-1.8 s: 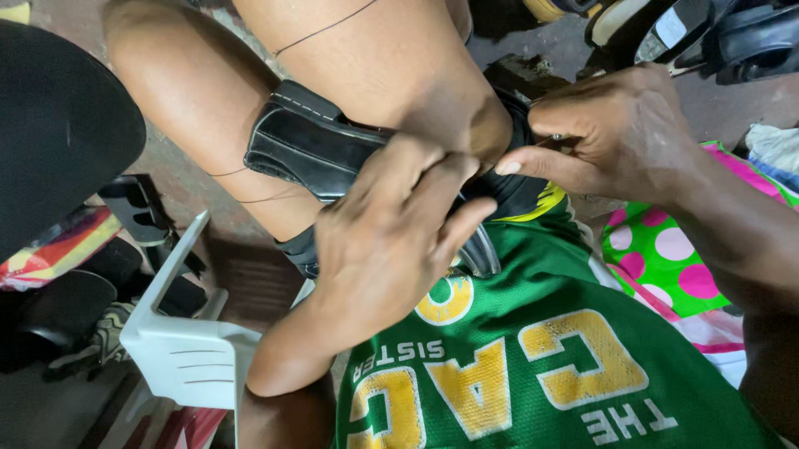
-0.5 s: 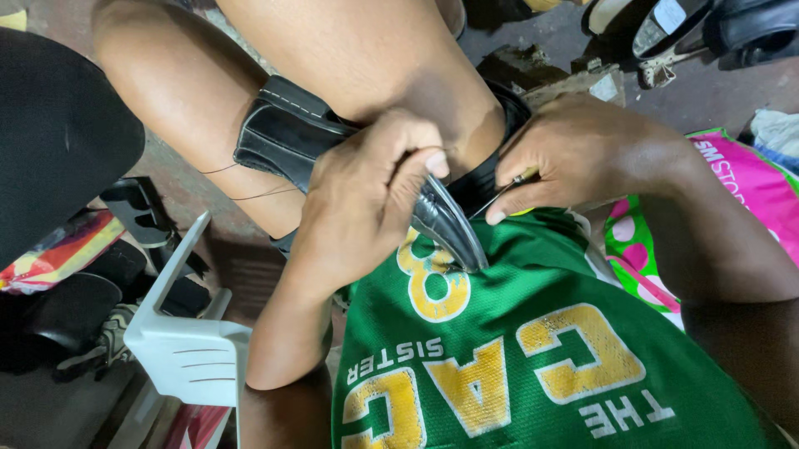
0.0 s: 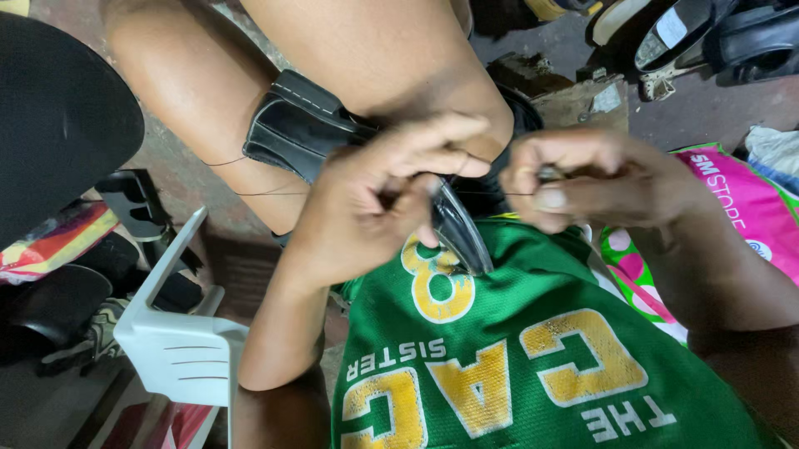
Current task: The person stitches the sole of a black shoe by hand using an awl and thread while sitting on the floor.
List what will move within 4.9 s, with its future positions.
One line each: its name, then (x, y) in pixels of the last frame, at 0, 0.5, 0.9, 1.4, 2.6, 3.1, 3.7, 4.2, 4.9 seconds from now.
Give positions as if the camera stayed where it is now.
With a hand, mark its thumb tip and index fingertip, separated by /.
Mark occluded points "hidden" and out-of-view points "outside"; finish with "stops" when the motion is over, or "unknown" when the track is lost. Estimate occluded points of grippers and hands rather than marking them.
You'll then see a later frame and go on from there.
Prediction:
black leather shoe: (350, 150) (354, 157) (345, 155) (369, 165) (369, 168) (369, 177) (350, 177) (350, 179) (324, 188)
stitching awl: (547, 176) (552, 32) (507, 195) (514, 173) (495, 165) (506, 161) (431, 219) (459, 208) (410, 255)
black thread: (481, 191) (483, 117) (442, 136) (459, 148) (236, 168) (229, 172) (390, 105) (201, 181) (201, 181)
left hand: (441, 192)/(468, 119) (486, 242)/(457, 74) (484, 233)/(443, 58) (307, 203)/(296, 209) (331, 188)/(332, 189) (326, 207)/(351, 196) (338, 211)/(293, 238) (391, 191)/(385, 173) (333, 253)/(319, 193)
right hand: (540, 207)/(537, 213) (498, 140)/(492, 122) (533, 184)/(510, 156) (493, 203)/(481, 131) (471, 227)/(451, 107) (486, 171)/(489, 191) (404, 211)/(430, 213) (469, 190)/(451, 212) (455, 264)/(420, 249)

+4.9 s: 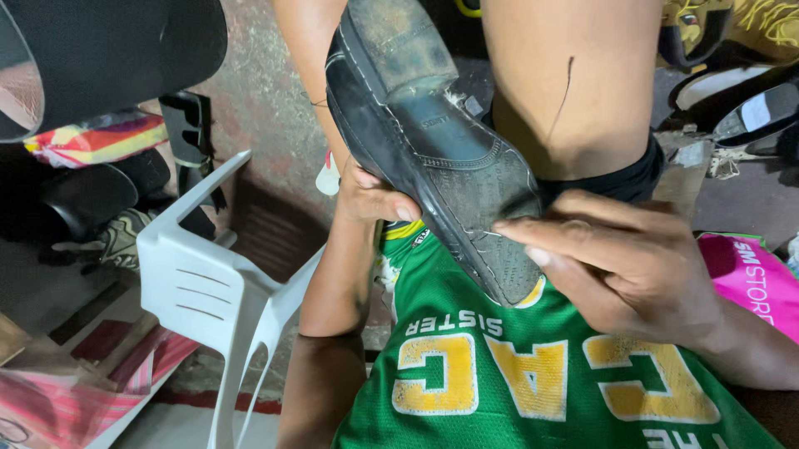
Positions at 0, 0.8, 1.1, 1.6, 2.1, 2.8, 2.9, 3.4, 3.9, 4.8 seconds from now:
black leather shoe: (424, 150) (442, 123) (447, 117) (449, 114) (449, 109) (496, 122) (491, 122) (476, 128) (456, 153) (444, 159)
stitching awl: (502, 233) (522, 180) (521, 181) hidden hidden (593, 159) (589, 159) hidden hidden hidden
black thread: (562, 100) (562, 100) (562, 100) (562, 100) (562, 100) (343, 101) (348, 96) hidden hidden hidden
left hand: (410, 214)/(417, 153) (475, 195)/(472, 159) (496, 192)/(483, 157) (498, 181)/(488, 148) (459, 170)/(468, 150) (415, 177)/(402, 151) (388, 168)/(383, 161) (409, 143)/(407, 151) (452, 102)/(452, 102) (518, 110)/(527, 94)
right hand: (543, 255)/(519, 229) (567, 201)/(533, 172) (573, 198)/(537, 175) (558, 191)/(533, 167) (558, 166)/(542, 149) (599, 166)/(585, 151) (600, 166)/(587, 150) (596, 158)/(570, 146) (578, 199)/(558, 174) (543, 220)/(534, 188)

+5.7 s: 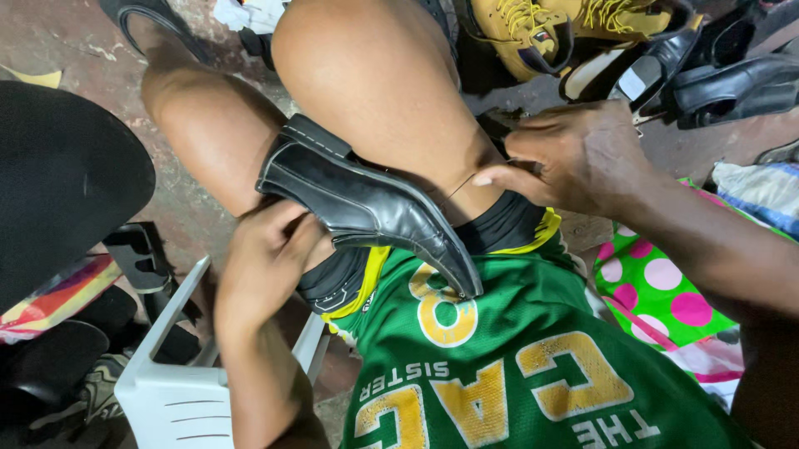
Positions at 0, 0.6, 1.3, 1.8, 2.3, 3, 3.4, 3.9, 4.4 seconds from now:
black leather shoe: (368, 202) (374, 184) (404, 185) (376, 180) (369, 183) (375, 187) (372, 186) stops
stitching awl: (522, 165) (529, 187) (499, 199) (523, 200) (512, 203) (499, 207) (475, 196) (529, 195) (497, 199)
black thread: (464, 183) (490, 198) (443, 194) (471, 198) (475, 154) (474, 152) (240, 201) (475, 177) (459, 201)
left hand: (319, 221)/(325, 211) (479, 206)/(471, 192) (393, 190)/(393, 167) (492, 263)/(465, 138) (496, 269)/(440, 112) (316, 233)/(297, 258) (158, 218)/(155, 238) (335, 214)/(324, 210) (333, 208)/(324, 213)
right hand: (481, 183)/(535, 163) (493, 208)/(516, 179) (476, 227)/(474, 221) (483, 232)/(482, 193) (576, 152)/(564, 122) (466, 249)/(463, 170) (433, 236)/(429, 175) (518, 241)/(500, 135) (477, 227)/(476, 201)

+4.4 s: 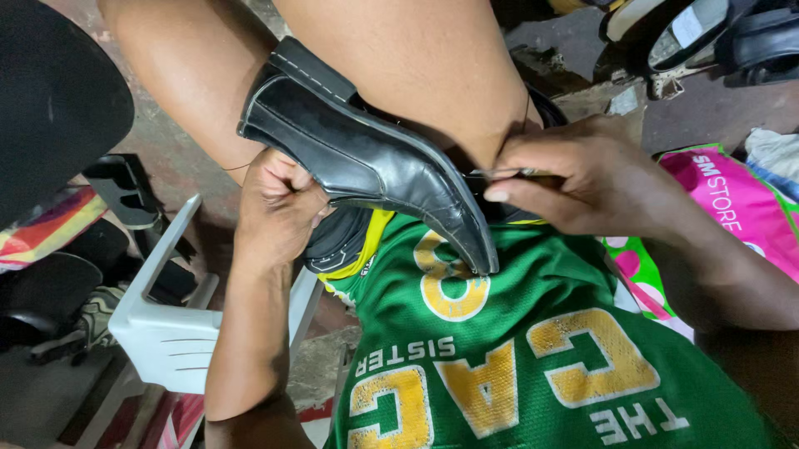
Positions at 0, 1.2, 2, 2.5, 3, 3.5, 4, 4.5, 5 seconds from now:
black leather shoe: (375, 156) (375, 151) (354, 185) (343, 185) (354, 156) (343, 141) (341, 143) (358, 145) (390, 136)
stitching awl: (522, 173) (491, 164) (444, 257) (419, 254) (440, 185) (431, 177) (449, 166) (466, 155) (484, 144)
black thread: (481, 177) (236, 159) (233, 176) (233, 176) (233, 176) (233, 176) (233, 176) (233, 176) (250, 184)
left hand: (333, 175)/(323, 181) (395, 197)/(395, 166) (367, 258)/(354, 206) (367, 254)/(357, 206) (404, 201)/(393, 172) (411, 190)/(390, 162) (407, 190)/(393, 170) (365, 190)/(364, 171) (282, 215)/(251, 184)
right hand: (497, 205)/(496, 175) (456, 175)/(472, 188) (496, 257)/(458, 242) (472, 258)/(428, 250) (497, 200)/(452, 178) (494, 186)/(447, 174) (466, 182)/(440, 171) (480, 161)/(460, 159) (497, 151)/(486, 142)

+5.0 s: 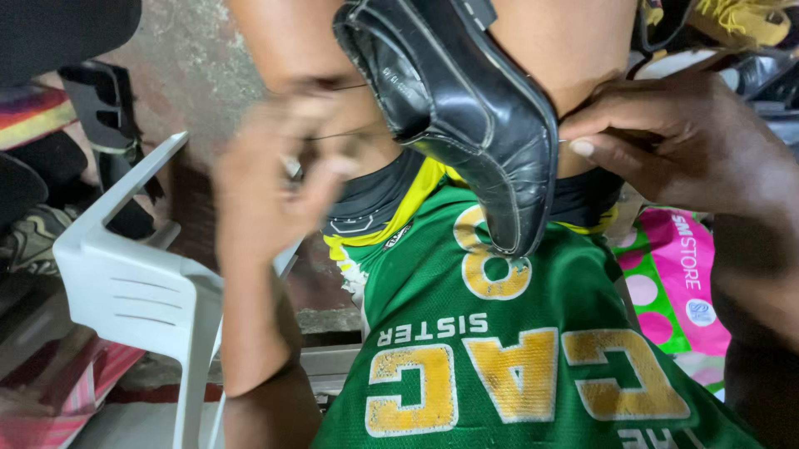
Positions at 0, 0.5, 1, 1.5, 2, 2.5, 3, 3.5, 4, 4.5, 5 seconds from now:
black leather shoe: (468, 110) (458, 110) (449, 110) (440, 112) (438, 120) (434, 121) (484, 87) (504, 80) (479, 85) (491, 80) (480, 96)
stitching awl: (568, 140) (610, 138) (548, 149) (537, 151) (573, 141) (611, 131) (649, 152) (613, 167) (574, 196) (610, 175) hidden
black thread: (335, 112) (375, 131) (310, 102) (320, 98) (319, 96) (585, 133) (637, 137) (608, 142) (613, 130) (571, 165) (603, 184)
left hand: (337, 163)/(317, 118) (285, 81)/(298, 94) (444, 130)/(454, 102) (454, 138)/(456, 117) (406, 142)/(438, 122) (407, 149)/(428, 124) (586, 203)/(585, 155) (557, 135)/(580, 108) (545, 139)/(544, 134) (491, 142)/(543, 75) (563, 221)/(614, 41)
right hand: (581, 149)/(571, 137) (582, 151)/(558, 139) (583, 157)/(559, 138) (575, 168)/(553, 146) (589, 158)/(576, 135) (557, 173)/(627, 131) (598, 180)/(682, 161) (573, 180)/(563, 168) (566, 197)/(595, 195) (573, 205)/(579, 199) (571, 149)/(581, 142)

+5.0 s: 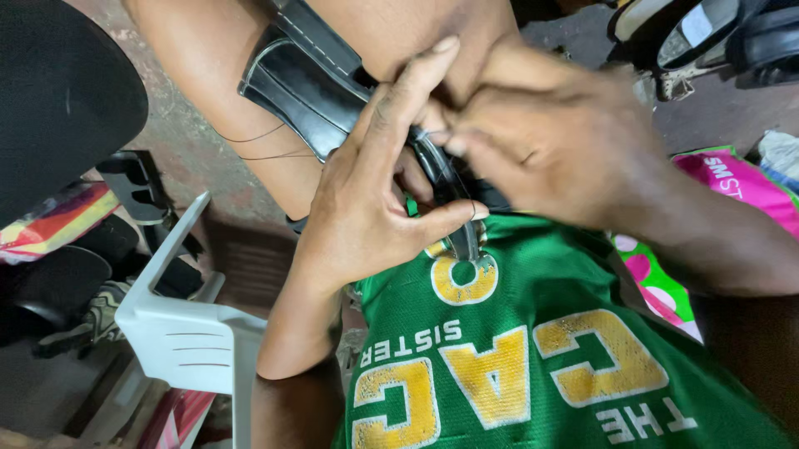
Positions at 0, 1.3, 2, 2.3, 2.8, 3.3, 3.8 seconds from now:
black leather shoe: (352, 118) (363, 123) (364, 125) (365, 130) (359, 144) (356, 140) (343, 124)
stitching awl: hidden (480, 144) (508, 143) (519, 143) (483, 134) (480, 111) (521, 143)
black thread: (459, 181) (228, 149) (482, 103) (480, 155) (449, 89) (439, 79) (460, 139)
left hand: (478, 212)/(448, 42) (127, 141)/(129, 192) (326, 149)/(290, 158) (313, 146)/(276, 167) (338, 179)/(346, 164) (334, 175)/(338, 171) (381, 169)/(373, 150)
right hand: (467, 142)/(475, 133) (427, 187)/(430, 113) (521, 200)/(502, 73) (484, 174)/(493, 152) (449, 155)/(465, 173) (440, 125)/(456, 145) (513, 98)/(476, 112)

